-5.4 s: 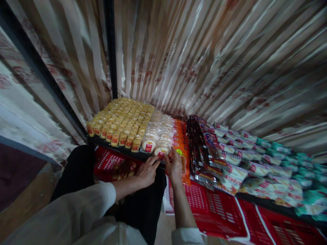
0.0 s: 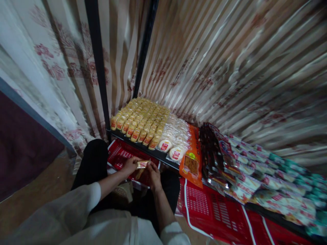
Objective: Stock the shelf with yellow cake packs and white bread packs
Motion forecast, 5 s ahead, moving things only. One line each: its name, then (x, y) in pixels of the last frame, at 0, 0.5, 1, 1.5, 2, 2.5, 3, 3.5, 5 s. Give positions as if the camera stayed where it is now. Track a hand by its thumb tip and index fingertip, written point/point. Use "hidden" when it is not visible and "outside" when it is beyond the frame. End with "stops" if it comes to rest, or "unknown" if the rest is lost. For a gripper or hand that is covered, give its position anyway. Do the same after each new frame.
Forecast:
small yellow cake pack: (143, 164) (142, 164) (139, 172) (140, 174) hidden hidden hidden hidden hidden
left hand: (137, 166)/(141, 162) (138, 168)/(140, 164) (130, 174)/(134, 172) (134, 176)/(139, 175) (153, 162)/(161, 153) (163, 161)/(171, 150) (171, 155)/(173, 144) (175, 156)/(176, 144) (176, 156)/(178, 144)
right hand: (147, 163)/(147, 162) (147, 163)/(147, 160) (144, 172)/(144, 169) (143, 172)/(142, 168) (171, 148)/(171, 139) (168, 134)/(168, 128) (172, 126)/(171, 122) (171, 123)/(170, 121) (170, 120)/(170, 118)

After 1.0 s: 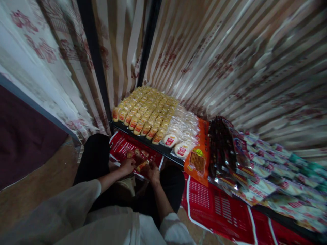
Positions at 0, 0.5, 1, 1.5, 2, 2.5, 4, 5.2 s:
left hand: (133, 166)/(136, 165) (136, 169)/(142, 168) (157, 158)/(166, 149) (168, 157)/(178, 146) (177, 152)/(181, 140) (181, 153)/(184, 140) stops
right hand: (147, 165)/(147, 163) (146, 167)/(145, 162) (179, 144)/(178, 134) (176, 128)/(175, 121) (181, 119)/(180, 115) (179, 116)/(179, 113) (178, 113)/(179, 110) unknown

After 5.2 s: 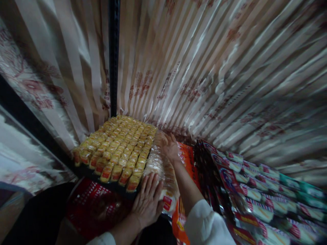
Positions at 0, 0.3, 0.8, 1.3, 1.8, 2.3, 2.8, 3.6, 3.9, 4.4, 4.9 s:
round white bread pack with red label: (168, 201) (168, 201) (170, 197) (171, 195) (169, 192) (169, 197) (167, 196) (168, 197) (168, 196) (166, 194) (166, 194)
round white bread pack with red label: hidden hidden (156, 185) (157, 186) (155, 183) (153, 183) (148, 185) stops
left hand: (164, 203)/(164, 183) (163, 203)/(163, 183) (163, 204)/(162, 183) (161, 201)/(162, 184) (160, 201)/(162, 184) (159, 202)/(162, 184) (151, 223)/(160, 208) (152, 222)/(161, 206) (153, 226)/(161, 205) (155, 226)/(162, 204) (156, 223)/(162, 201)

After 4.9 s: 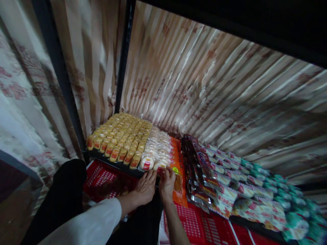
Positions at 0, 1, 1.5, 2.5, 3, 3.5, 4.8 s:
left hand: (153, 187)/(157, 175) (121, 189)/(129, 183) (120, 175)/(130, 166) (124, 169)/(130, 160) (120, 168)/(124, 155) (121, 165)/(126, 155) (115, 167)/(118, 155)
right hand: (163, 173)/(162, 169) (141, 176)/(139, 166) (133, 171)/(134, 164) (134, 174)/(132, 161) (132, 173)/(132, 161) (133, 174)/(133, 162) (114, 165)/(113, 152)

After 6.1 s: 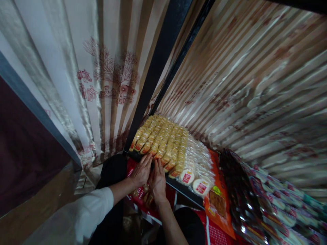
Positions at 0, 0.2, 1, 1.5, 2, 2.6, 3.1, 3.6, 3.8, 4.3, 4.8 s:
left hand: (149, 168)/(154, 158) (148, 170)/(154, 160) (148, 161)/(149, 152) (148, 157)/(148, 149) (144, 162)/(145, 152) (142, 158)/(143, 148) (140, 162)/(141, 150) (139, 158)/(137, 146) (139, 159)/(138, 147) (137, 163)/(142, 157) (137, 174)/(143, 173)
right hand: (153, 172)/(154, 159) (153, 173)/(153, 160) (152, 169)/(150, 158) (152, 170)/(150, 157) (152, 169)/(150, 157) (153, 171)/(149, 157) (152, 175)/(148, 161) (152, 172)/(149, 161) (153, 174)/(149, 162) (154, 194)/(149, 182) (151, 205)/(147, 199)

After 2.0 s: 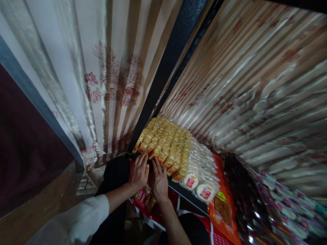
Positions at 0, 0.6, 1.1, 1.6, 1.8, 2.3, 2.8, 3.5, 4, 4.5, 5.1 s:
left hand: (148, 165)/(149, 155) (145, 161)/(147, 150) (143, 165)/(145, 153) (142, 160)/(141, 148) (142, 161)/(141, 149) (140, 166)/(145, 160) (140, 177)/(146, 175) (142, 195)/(144, 194) (148, 196)/(145, 193) (149, 196)/(148, 192) (157, 198)/(159, 193)
right hand: (155, 172)/(153, 160) (157, 174)/(153, 160) (155, 178)/(152, 164) (156, 175)/(152, 164) (157, 177)/(152, 165) (157, 198)/(153, 185) (154, 209)/(149, 203) unknown

